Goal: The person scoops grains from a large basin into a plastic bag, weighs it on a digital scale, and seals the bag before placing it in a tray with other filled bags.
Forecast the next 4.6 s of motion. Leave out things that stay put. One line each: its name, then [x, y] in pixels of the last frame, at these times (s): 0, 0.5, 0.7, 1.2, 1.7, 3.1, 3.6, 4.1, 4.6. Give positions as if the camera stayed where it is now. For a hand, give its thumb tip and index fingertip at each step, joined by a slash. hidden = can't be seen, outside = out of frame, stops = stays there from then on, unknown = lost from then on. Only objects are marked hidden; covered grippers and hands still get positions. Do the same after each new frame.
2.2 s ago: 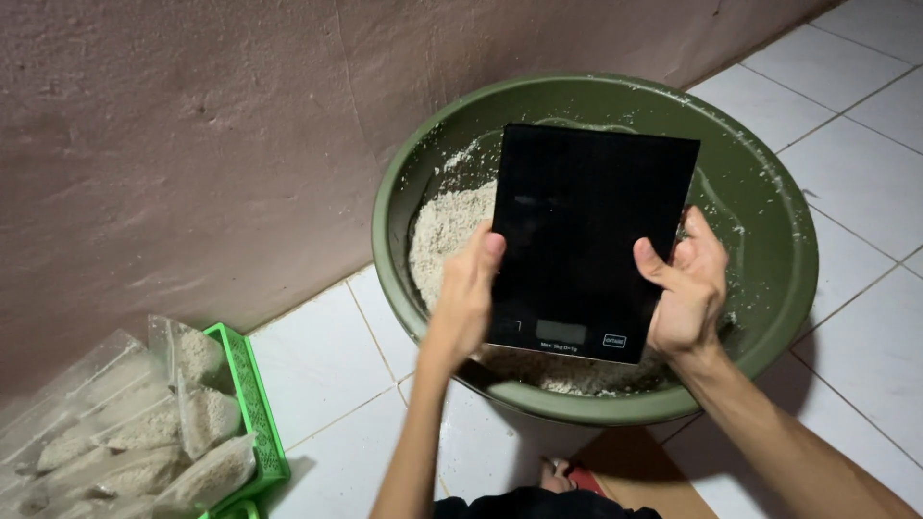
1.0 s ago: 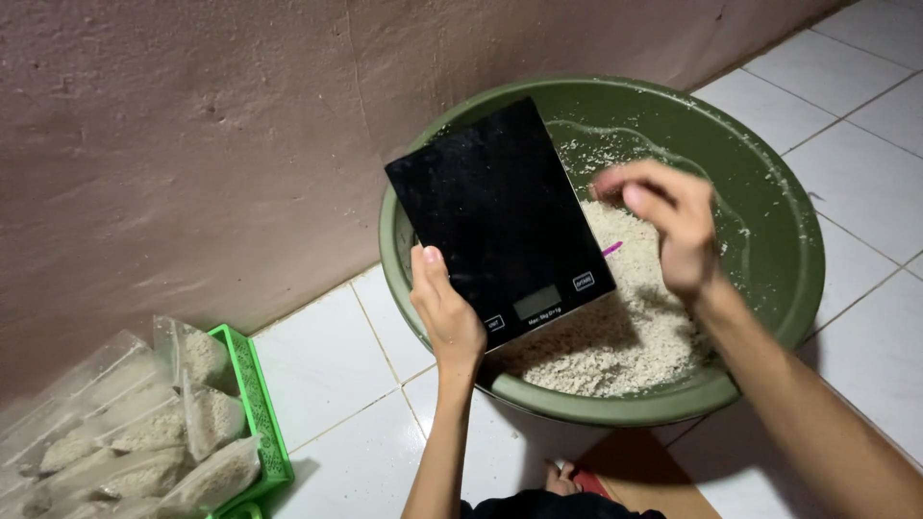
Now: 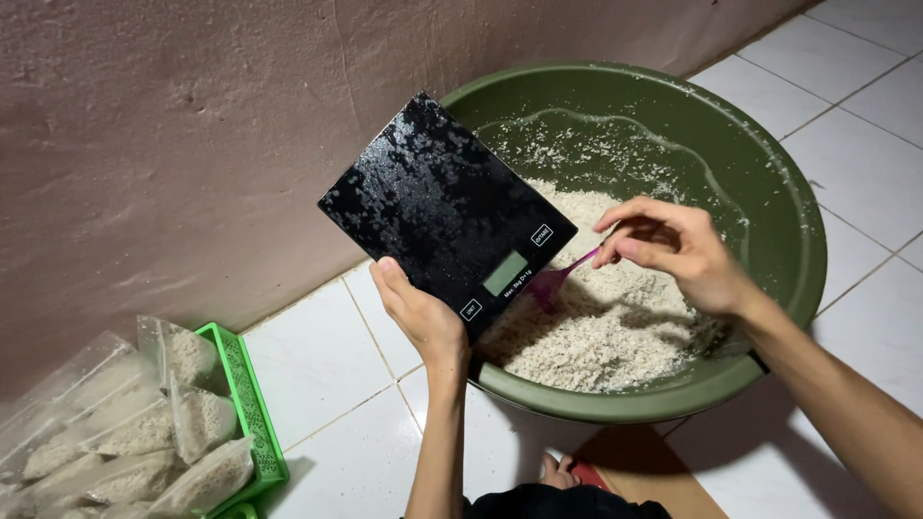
black digital kitchen scale: [447, 216] [445, 221] [442, 213] [516, 210] [581, 227] [367, 410] [406, 416] stops
left hand: [382, 261]/[401, 245] [386, 265]/[387, 252] [394, 251]/[384, 237] [439, 246]/[455, 217] [494, 245]/[511, 212] [297, 449]/[306, 447] [364, 442]/[352, 440] [372, 443]/[359, 439] [359, 443]/[351, 433]
right hand: [616, 246]/[597, 228] [585, 183]/[598, 202] [573, 186]/[561, 166] [555, 200]/[561, 187] [607, 167]/[613, 160] [420, 395]/[412, 366] [442, 405]/[439, 385] stops

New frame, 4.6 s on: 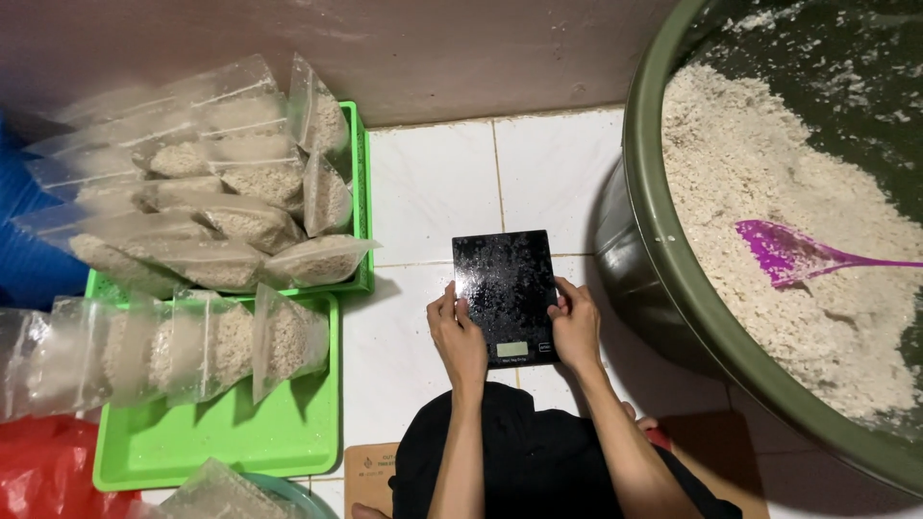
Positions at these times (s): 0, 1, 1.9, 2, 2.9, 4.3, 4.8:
purple plastic scoop: [793, 255] [793, 255] [793, 255] [793, 255] [793, 255] [793, 255] [796, 230]
left hand: [461, 301]/[453, 287] [468, 299]/[454, 288] [477, 321]/[461, 305] [475, 328]/[458, 312] outside [258, 461]/outside outside
right hand: [549, 311]/[554, 283] [540, 340]/[552, 280] [573, 326]/[567, 292] [573, 335]/[566, 303] [557, 308]/[550, 287] [856, 356]/[847, 299] [844, 237]/[877, 215]

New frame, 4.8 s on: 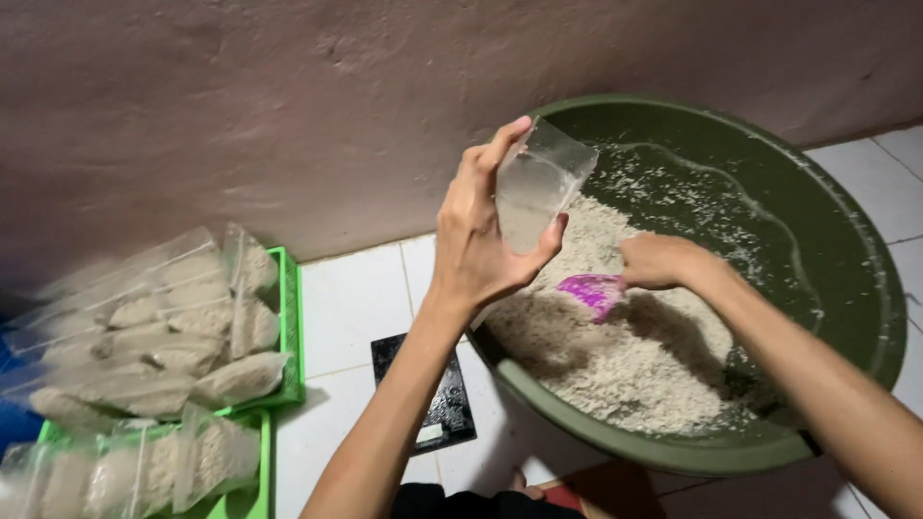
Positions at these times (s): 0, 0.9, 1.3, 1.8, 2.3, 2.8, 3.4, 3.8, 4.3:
purple plastic scoop: [594, 293] [568, 310] [583, 312] [703, 211] [632, 180] [646, 208] [600, 280] [660, 249] [644, 165]
clear plastic zip bag: [537, 190] [568, 184] [570, 194] [584, 206] [584, 219] [577, 202] [579, 202] [579, 204] [582, 214]
left hand: [562, 215]/[515, 127] [590, 211]/[556, 140] [587, 234]/[566, 159] [601, 247]/[577, 168] [599, 256]/[579, 175] [583, 241]/[564, 160] [586, 246]/[566, 159] [604, 242]/[564, 156] [599, 251]/[565, 170]
right hand: [616, 293]/[636, 274] [601, 308]/[612, 305] [612, 306]/[618, 308] [747, 201]/[789, 228] [682, 152]/[700, 163] [690, 203]/[700, 206] [626, 297]/[644, 295] [705, 239]/[707, 252] [666, 148]/[743, 153]

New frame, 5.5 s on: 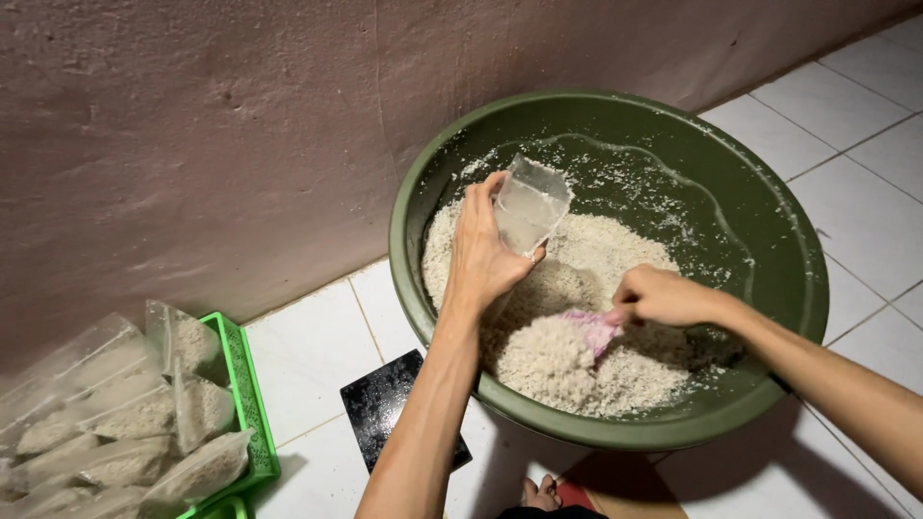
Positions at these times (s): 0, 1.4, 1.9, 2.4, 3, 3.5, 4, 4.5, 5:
purple plastic scoop: [580, 336] [569, 130] [607, 175] [568, 290] [596, 319] [642, 173] [588, 164] [603, 150] [560, 271]
right hand: [620, 324]/[634, 331] [615, 132]/[659, 110] [667, 143]/[675, 153] [606, 286]/[615, 277] [630, 316]/[650, 321] [698, 165]/[723, 186] [659, 116]/[669, 109] [597, 91]/[622, 100] [593, 272]/[595, 261]

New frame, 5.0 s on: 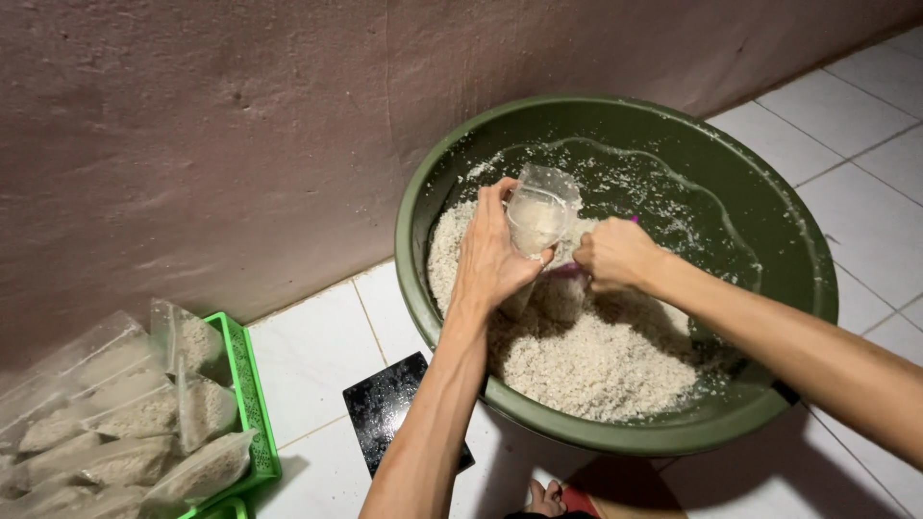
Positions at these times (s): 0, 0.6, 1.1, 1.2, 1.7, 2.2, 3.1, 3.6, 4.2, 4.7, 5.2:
purple plastic scoop: [565, 274] [638, 229] [600, 166] [585, 169] [585, 145] [562, 283] [646, 169] [599, 139] stops
right hand: [599, 275]/[600, 264] [685, 222]/[689, 232] [620, 151]/[680, 132] [607, 147]/[654, 123] [602, 134]/[651, 154] [591, 278]/[601, 277] [703, 149]/[721, 160] [642, 122]/[662, 51] [647, 119]/[691, 101] [646, 120]/[685, 99] [654, 117]/[691, 102]

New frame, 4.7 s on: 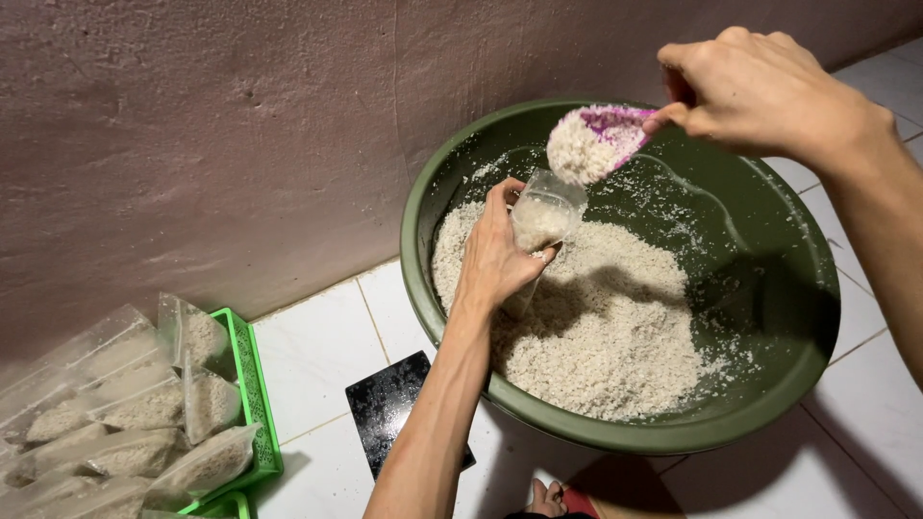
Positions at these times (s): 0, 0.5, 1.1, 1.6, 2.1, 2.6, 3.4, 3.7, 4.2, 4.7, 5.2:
purple plastic scoop: [601, 138] [601, 138] [599, 140] [603, 260] [604, 240] [604, 240] [604, 240] [604, 240] [604, 240] [604, 240] [572, 240]
clear plastic zip bag: [542, 222] [541, 222] [541, 221] [528, 218] [509, 204] [600, 148] [556, 192] [514, 236] [525, 234] [550, 178] [524, 170]
left hand: [554, 250]/[520, 189] [553, 250]/[520, 190] [550, 249]/[518, 191] [548, 231]/[511, 181] [546, 230]/[491, 175] [513, 294]/[519, 251] [481, 191]/[474, 172] [485, 187]/[480, 181] [490, 185]/[485, 184] [541, 261]/[514, 188] [532, 240]/[494, 195]
right hand: [652, 121]/[690, 101] [660, 118]/[697, 104] [656, 131]/[691, 115] [639, 258]/[649, 243] [513, 292]/[507, 218] [557, 235]/[570, 196] [527, 236]/[518, 228] [504, 299]/[504, 262] [508, 296]/[521, 281] [564, 235]/[559, 156] [607, 250]/[610, 246]

